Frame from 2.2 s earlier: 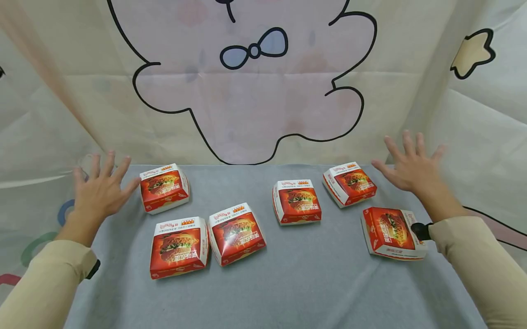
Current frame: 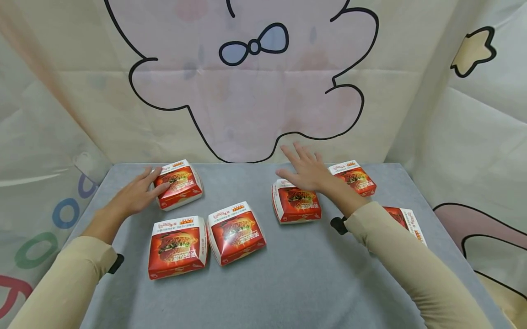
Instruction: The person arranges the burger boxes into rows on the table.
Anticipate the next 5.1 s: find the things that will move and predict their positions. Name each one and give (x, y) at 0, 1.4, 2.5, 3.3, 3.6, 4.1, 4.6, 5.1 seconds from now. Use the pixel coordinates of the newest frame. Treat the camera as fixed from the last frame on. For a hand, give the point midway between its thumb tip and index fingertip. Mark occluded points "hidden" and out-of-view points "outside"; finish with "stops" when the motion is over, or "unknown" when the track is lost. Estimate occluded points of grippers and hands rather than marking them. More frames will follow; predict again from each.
red and white burger box: (178, 185) (192, 184) (204, 185) stops
left hand: (166, 176) (182, 177) (193, 179) (194, 174) (200, 175) (200, 182) (201, 181) (197, 176)

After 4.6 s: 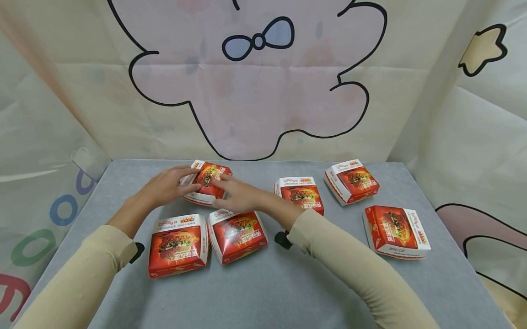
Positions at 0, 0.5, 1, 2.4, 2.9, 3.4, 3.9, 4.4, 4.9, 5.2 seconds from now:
left hand: (202, 179) (198, 173) (199, 174) (194, 177) (195, 179) (194, 179) (186, 176) (173, 209) (176, 225) (181, 223)
right hand: (214, 193) (218, 195) (220, 191) (217, 195) (218, 193) (219, 191) (217, 189) (199, 220) (191, 248) (196, 253)

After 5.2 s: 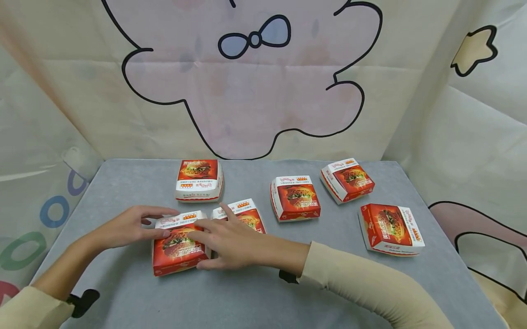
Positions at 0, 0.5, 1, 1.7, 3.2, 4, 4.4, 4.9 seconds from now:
red and white burger box: (240, 228) (246, 226) (250, 225) (253, 223) stops
left hand: (177, 223) (186, 221) (191, 221) (192, 230) (195, 226) (191, 224) (185, 227) (181, 226)
right hand: (193, 253) (204, 247) (209, 238) (204, 241) (204, 242) (206, 244) (205, 242) (202, 240)

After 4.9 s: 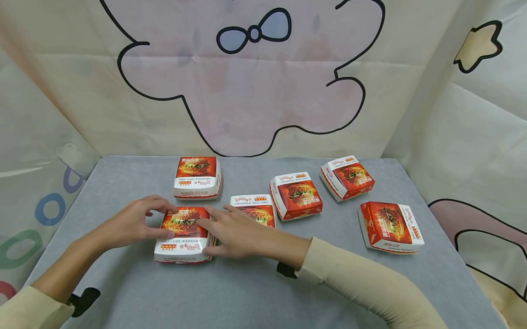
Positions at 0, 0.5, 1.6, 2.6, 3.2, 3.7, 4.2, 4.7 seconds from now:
red and white burger box: (253, 219) (253, 219) (252, 220) (255, 225) (257, 232) stops
left hand: (179, 224) (180, 223) (244, 223) (246, 228) (244, 226) (246, 224) (253, 238) (250, 236)
right hand: (201, 239) (203, 233) (261, 205) (265, 210) (255, 208) (258, 212) (261, 214) (261, 210)

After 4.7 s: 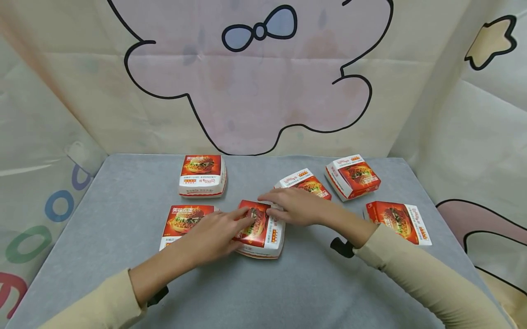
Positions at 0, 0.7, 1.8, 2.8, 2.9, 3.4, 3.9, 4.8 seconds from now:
red and white burger box: (303, 193) (303, 193) (303, 193) (303, 193) (303, 193) (303, 193) (302, 195) (290, 189)
left hand: (254, 235) (251, 227) (253, 234) (251, 235) (251, 235) (252, 218) (257, 188) (273, 175)
right hand: (266, 209) (271, 213) (273, 224) (273, 227) (273, 227) (291, 196) (314, 188) (301, 187)

